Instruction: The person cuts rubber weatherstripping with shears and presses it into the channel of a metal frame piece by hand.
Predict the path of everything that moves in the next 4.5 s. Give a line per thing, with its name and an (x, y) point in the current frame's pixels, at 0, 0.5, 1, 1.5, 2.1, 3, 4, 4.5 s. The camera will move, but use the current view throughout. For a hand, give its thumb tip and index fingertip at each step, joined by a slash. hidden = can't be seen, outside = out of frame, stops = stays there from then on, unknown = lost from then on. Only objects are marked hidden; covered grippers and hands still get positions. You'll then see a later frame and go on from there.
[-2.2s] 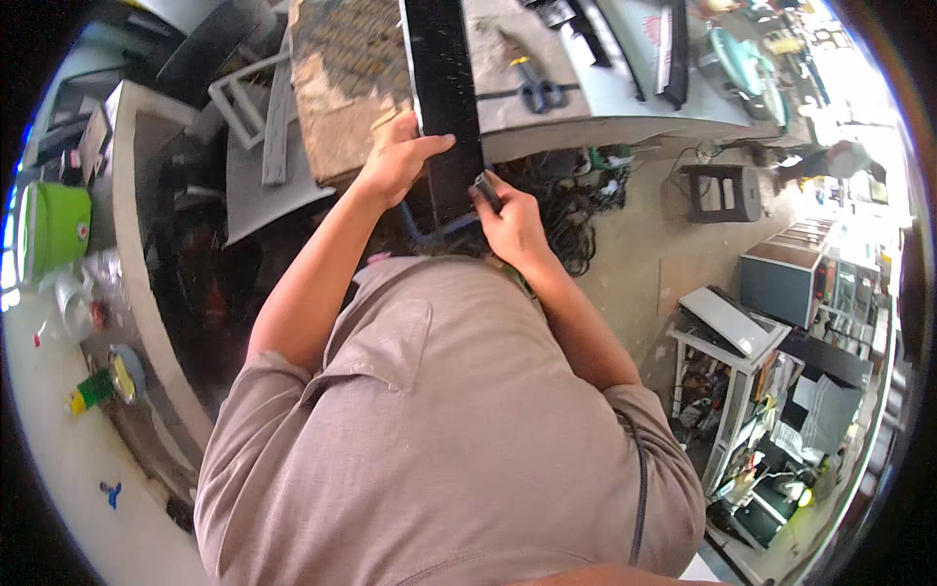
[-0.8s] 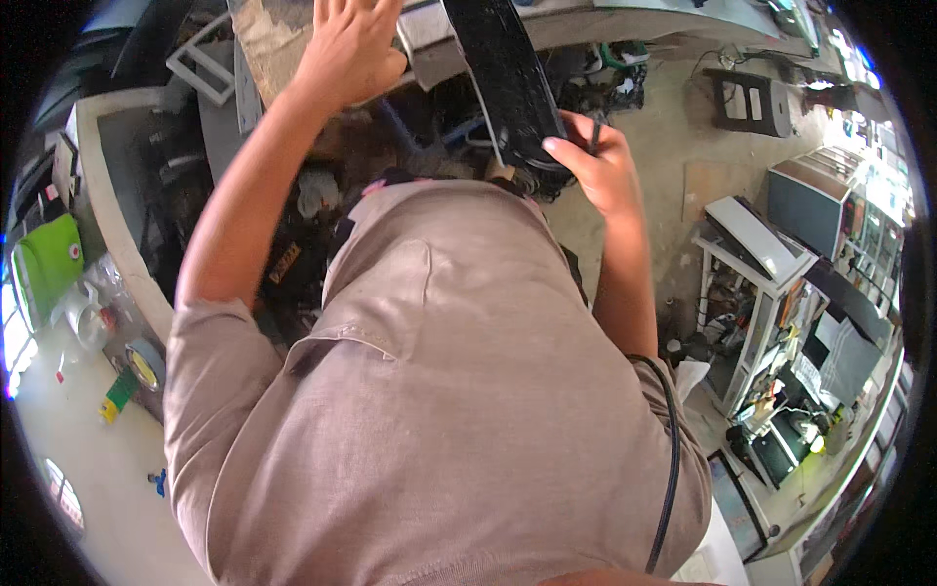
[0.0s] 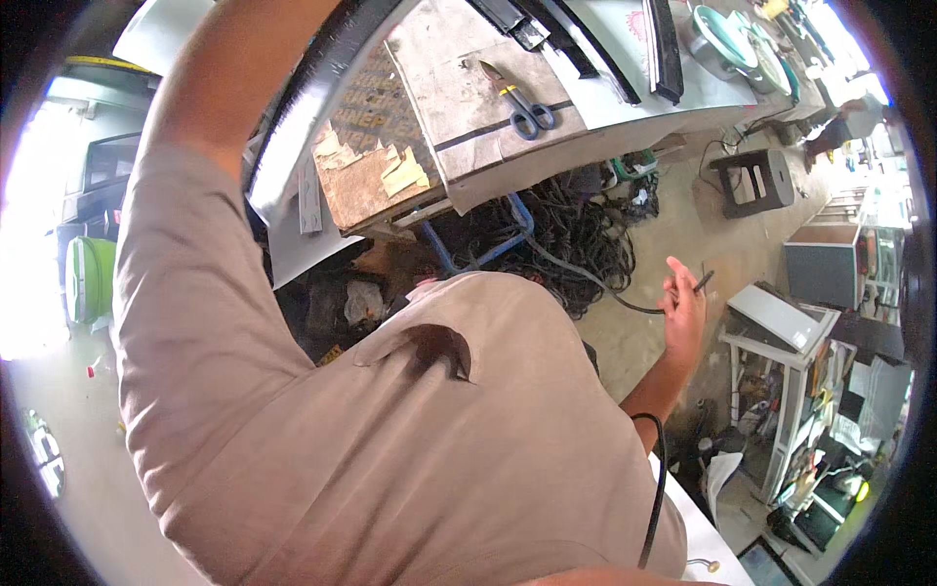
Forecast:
long black metal frame piece: (328, 70) (415, 137) (393, 105) (403, 121) (476, 188) (505, 189) (511, 192) hidden
black rubber weatherstrip: (700, 284) (651, 280) (546, 185) (480, 222) (489, 241) (505, 241) (515, 236) (513, 237)
left hand: outside (432, 53)/(365, 34) (427, 234)/(413, 230) (427, 188)/(466, 186) (401, 160)/(478, 154) (407, 165)/(499, 155) (420, 162)/(507, 158) unknown
right hand: (683, 271)/(672, 261) (627, 273)/(625, 279) (550, 193)/(540, 200) (492, 236)/(496, 235) (496, 256)/(498, 257) (509, 257)/(510, 257) (517, 249)/(512, 258) (516, 248)/(513, 257)

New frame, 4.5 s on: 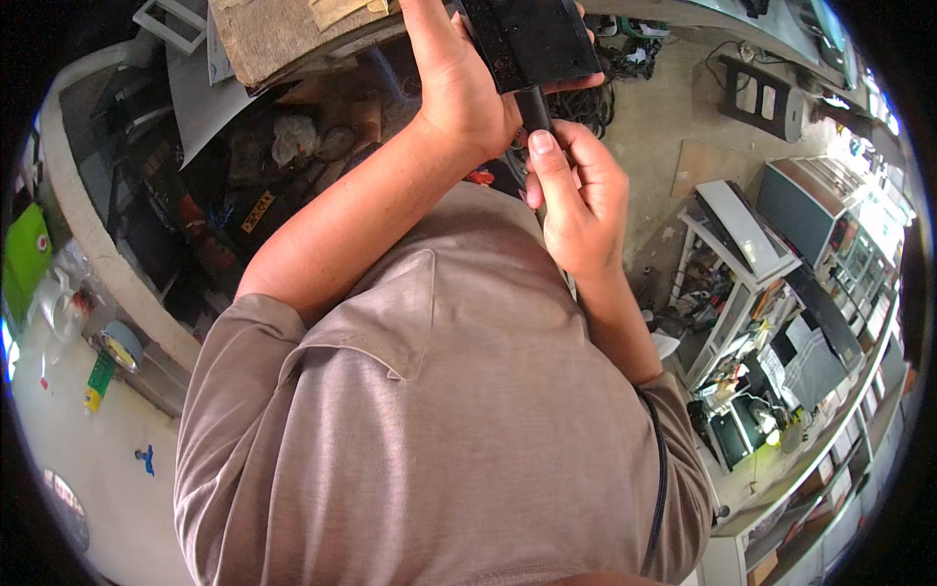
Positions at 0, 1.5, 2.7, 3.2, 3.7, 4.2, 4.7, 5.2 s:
long black metal frame piece: hidden (539, 36) outside outside outside outside outside (518, 29)
black rubber weatherstrip: (533, 113) (528, 93) (483, 81) (484, 116) (493, 114) (510, 83) (516, 96) (440, 78)
right hand: (538, 135)/(524, 139) (536, 110)/(527, 112) (498, 114)/(488, 126) (503, 147)/(494, 160) (508, 154)/(506, 165) (518, 115)/(508, 146) (531, 125)/(519, 145) (458, 89)/(441, 113)

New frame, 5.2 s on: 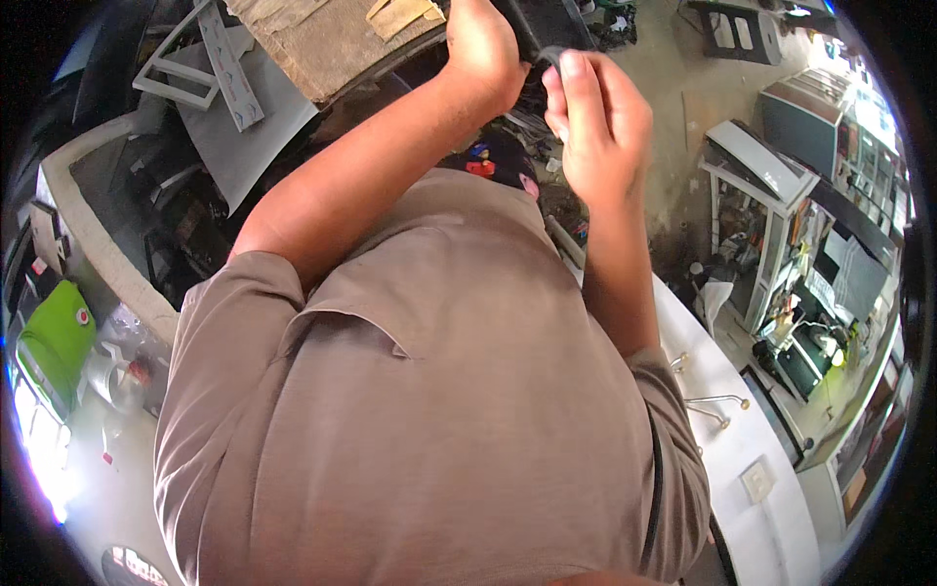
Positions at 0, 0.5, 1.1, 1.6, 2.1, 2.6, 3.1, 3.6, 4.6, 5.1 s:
long black metal frame piece: (550, 21) (562, 2) outside outside outside outside outside outside outside outside
black rubber weatherstrip: (545, 59) (575, 61) (612, 58) (595, 90) (587, 106) (582, 113) (578, 112) (592, 94) (589, 92) (594, 98)
left hand: outside outside outside/(608, 3) outside outside/(581, 2) (502, 2)/(581, 17) outside/(585, 17) (518, 2)/(590, 13) (525, 4)/(590, 15) (512, 1)/(577, 4)
right hand: (566, 64)/(547, 87) (586, 76)/(577, 99) (624, 79)/(612, 102) (610, 109)/(606, 129) (602, 126)/(597, 144) (594, 133)/(583, 153) (594, 127)/(585, 151) (606, 123)/(600, 146) (602, 110)/(592, 132) (603, 121)/(596, 149)

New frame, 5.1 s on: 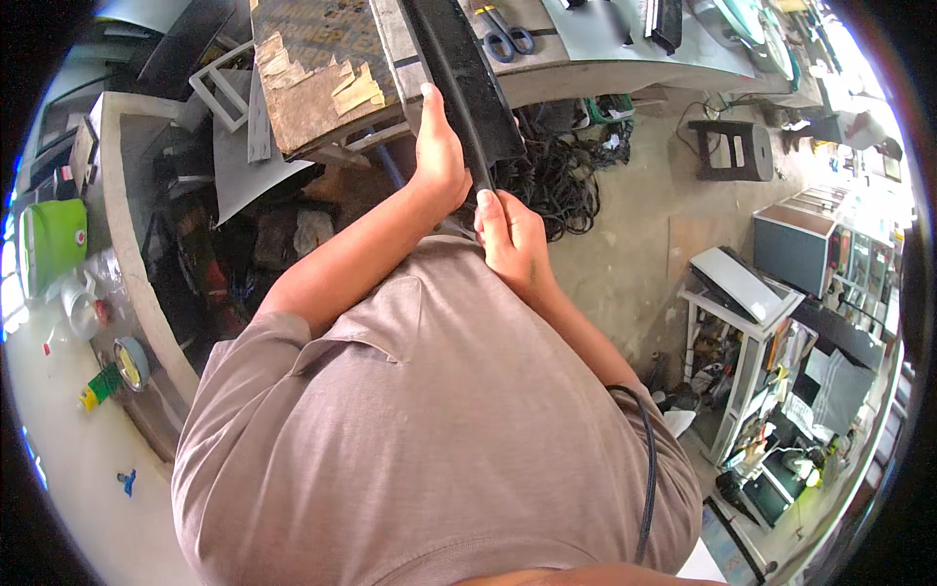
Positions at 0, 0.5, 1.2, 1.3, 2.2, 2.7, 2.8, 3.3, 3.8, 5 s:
long black metal frame piece: (460, 62) (461, 62) (464, 59) (462, 58) (430, 25) (422, 20) stops
black rubber weatherstrip: (480, 176) (483, 170) (491, 180) (488, 179) (456, 177) (465, 186) (469, 196) (460, 177) (460, 185) (451, 180)
left hand: (424, 88)/(489, 93) (427, 88)/(493, 96) (424, 77)/(497, 86) (422, 78)/(495, 87) (412, 108)/(475, 119) (411, 101)/(473, 115) (409, 101)/(472, 113) (418, 109)/(482, 123) (417, 106)/(477, 119) (408, 99)/(461, 109)
right hand: (483, 196)/(481, 225) (486, 187)/(483, 216) (496, 199)/(493, 227) (494, 197)/(491, 224) (466, 193)/(462, 210) (474, 206)/(472, 222) (478, 213)/(475, 229) (469, 192)/(467, 202) (470, 197)/(462, 219) (460, 200)/(449, 217)

